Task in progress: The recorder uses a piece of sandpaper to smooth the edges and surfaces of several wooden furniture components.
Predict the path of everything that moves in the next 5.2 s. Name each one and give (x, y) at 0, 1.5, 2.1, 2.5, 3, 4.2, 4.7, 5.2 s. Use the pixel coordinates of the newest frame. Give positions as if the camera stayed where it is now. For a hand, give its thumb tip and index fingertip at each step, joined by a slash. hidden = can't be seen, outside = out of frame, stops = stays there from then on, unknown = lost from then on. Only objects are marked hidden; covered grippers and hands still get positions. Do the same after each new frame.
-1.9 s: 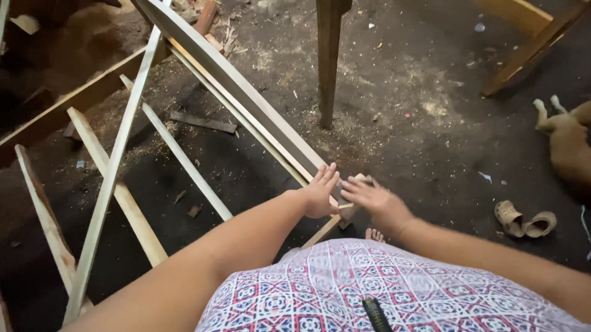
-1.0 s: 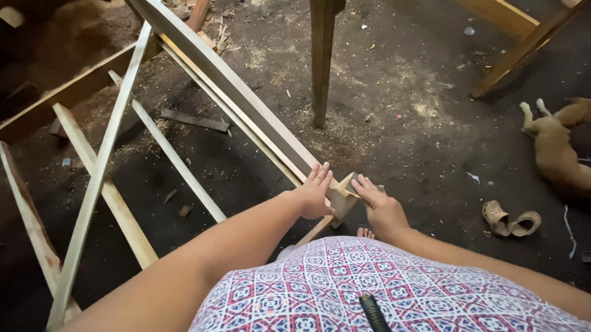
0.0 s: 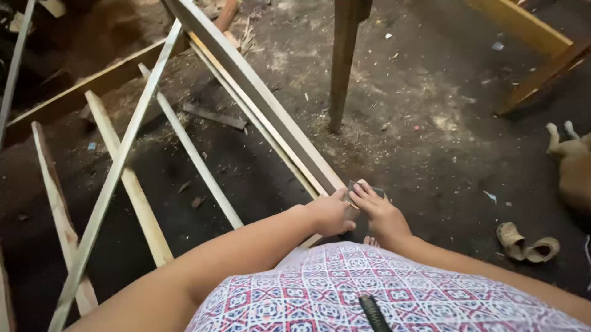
small folded piece of dark sandpaper: (356, 190) (371, 198) (337, 195) (338, 189) (349, 196) (369, 180) (366, 179) (362, 186)
left hand: (346, 230)/(341, 205) (369, 205)/(362, 201) (339, 205)/(332, 196) (346, 195)/(347, 197) (354, 207)/(348, 205) (379, 197)/(351, 171) (377, 201)/(349, 173) (369, 197)/(337, 176)
right hand: (361, 208)/(348, 189) (382, 206)/(374, 202) (340, 171)/(337, 168) (338, 176)/(334, 179) (335, 173)/(337, 183) (376, 177)/(360, 171) (366, 176)/(359, 176) (373, 184)/(357, 180)

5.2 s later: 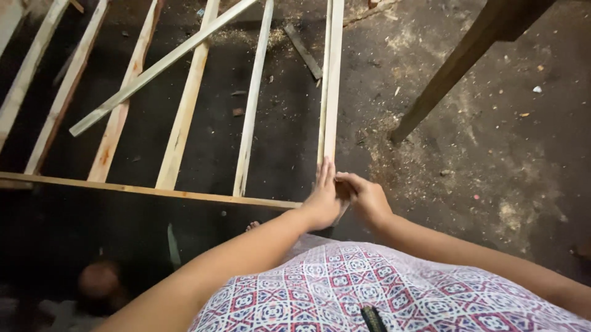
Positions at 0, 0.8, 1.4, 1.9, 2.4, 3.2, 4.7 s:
small folded piece of dark sandpaper: (343, 187) (323, 182) (331, 195) (324, 188) (312, 184) (354, 173) (322, 184)
left hand: (341, 200)/(328, 162) (315, 185)/(325, 193) (291, 181)/(313, 194) (280, 191)/(300, 198) (274, 192)/(295, 197) (339, 232)/(340, 191) (315, 179)/(323, 187)
right hand: (353, 193)/(343, 179) (336, 197)/(320, 180) (336, 208)/(319, 192) (337, 205)/(315, 191) (332, 200)/(313, 186) (357, 181)/(355, 180) (332, 196)/(319, 181)

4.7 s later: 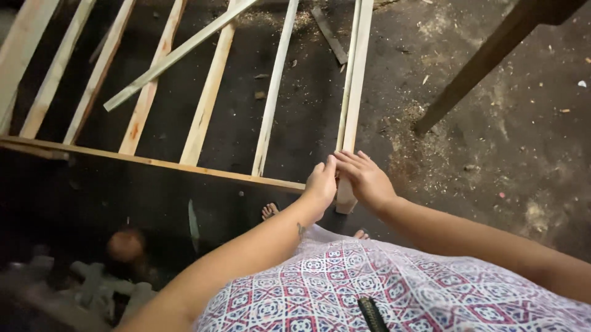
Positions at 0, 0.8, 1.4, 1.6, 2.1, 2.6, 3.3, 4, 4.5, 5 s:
small folded piece of dark sandpaper: (341, 164) (347, 161) (356, 167) (340, 160) (342, 168) (359, 168) (348, 165) (351, 171) (409, 156) (363, 170)
left hand: (334, 158)/(340, 169) (331, 153)/(348, 165) (328, 158)/(345, 167) (328, 158)/(346, 169) (323, 156)/(337, 169) (300, 147)/(312, 161) (298, 151)/(314, 159) (299, 194)/(315, 190) (355, 168)/(339, 164) (339, 174)/(336, 169)
right hand: (350, 176)/(337, 160) (354, 185)/(336, 163) (360, 187)/(343, 166) (350, 177)/(336, 160) (359, 182)/(341, 166) (362, 191)/(341, 168) (360, 174)/(341, 168) (374, 182)/(357, 180) (418, 162)/(403, 158) (379, 173)/(357, 164)

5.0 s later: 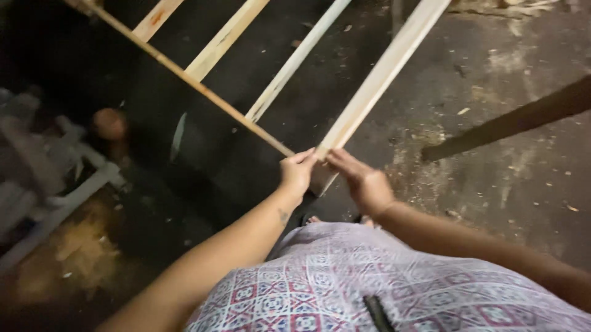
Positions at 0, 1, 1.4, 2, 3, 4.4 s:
small folded piece of dark sandpaper: (332, 159) (318, 141) (467, 127) (505, 23) outside outside
left hand: (316, 154)/(317, 148) (299, 123)/(304, 129) (372, 78)/(366, 82) outside/(425, 11) outside outside
right hand: (347, 169)/(329, 151) (335, 166)/(316, 147) (464, 140)/(447, 129) (508, 24)/(500, 21) outside outside

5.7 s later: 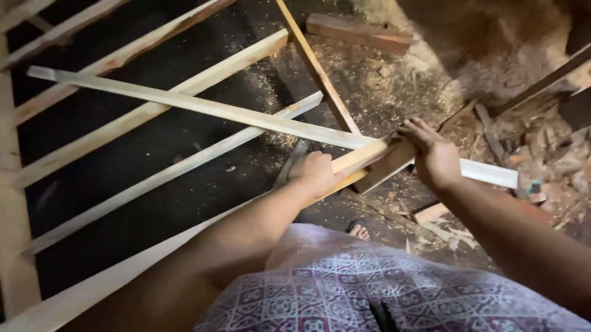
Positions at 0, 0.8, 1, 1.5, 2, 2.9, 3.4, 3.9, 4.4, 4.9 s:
small folded piece of dark sandpaper: (403, 132) (398, 129) (395, 129) (403, 133) (419, 137) (447, 143) (402, 127) (397, 129) (408, 128) (400, 130)
left hand: (340, 176)/(325, 169) (344, 176)/(327, 169) (345, 174)/(326, 167) (344, 175)/(327, 169) (345, 176)/(328, 168) (392, 183)/(409, 136) (351, 170)/(340, 159) stops
right hand: (398, 133)/(393, 129) (400, 134)/(392, 122) (398, 137)/(390, 132) (404, 136)/(396, 129) (449, 215)/(430, 195) (443, 151)/(444, 143) (413, 138)/(405, 119) (408, 136)/(402, 121) (412, 149)/(399, 126) (408, 140)/(400, 122)

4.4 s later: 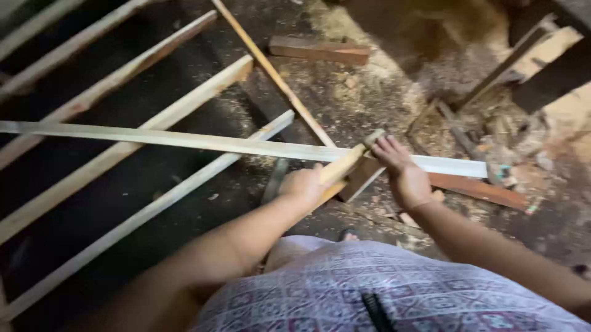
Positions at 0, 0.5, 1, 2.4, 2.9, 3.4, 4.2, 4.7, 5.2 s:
small folded piece of dark sandpaper: (376, 141) (369, 144) (370, 130) (367, 144) (376, 143) (368, 141) (370, 143) (439, 213) (421, 211)
left hand: (325, 185)/(313, 177) (327, 187)/(316, 177) (328, 188)/(318, 172) (327, 186)/(315, 177) (326, 187)/(315, 179) (328, 186)/(317, 179) (329, 185)/(318, 177) (331, 188)/(322, 175) (388, 193)/(399, 146)
right hand: (383, 160)/(367, 140) (378, 153)/(368, 136) (373, 142)/(366, 122) (377, 149)/(368, 136) (385, 159)/(372, 141) (380, 152)/(368, 133) (379, 149)/(367, 132) (433, 214)/(419, 202) (427, 210)/(426, 206)

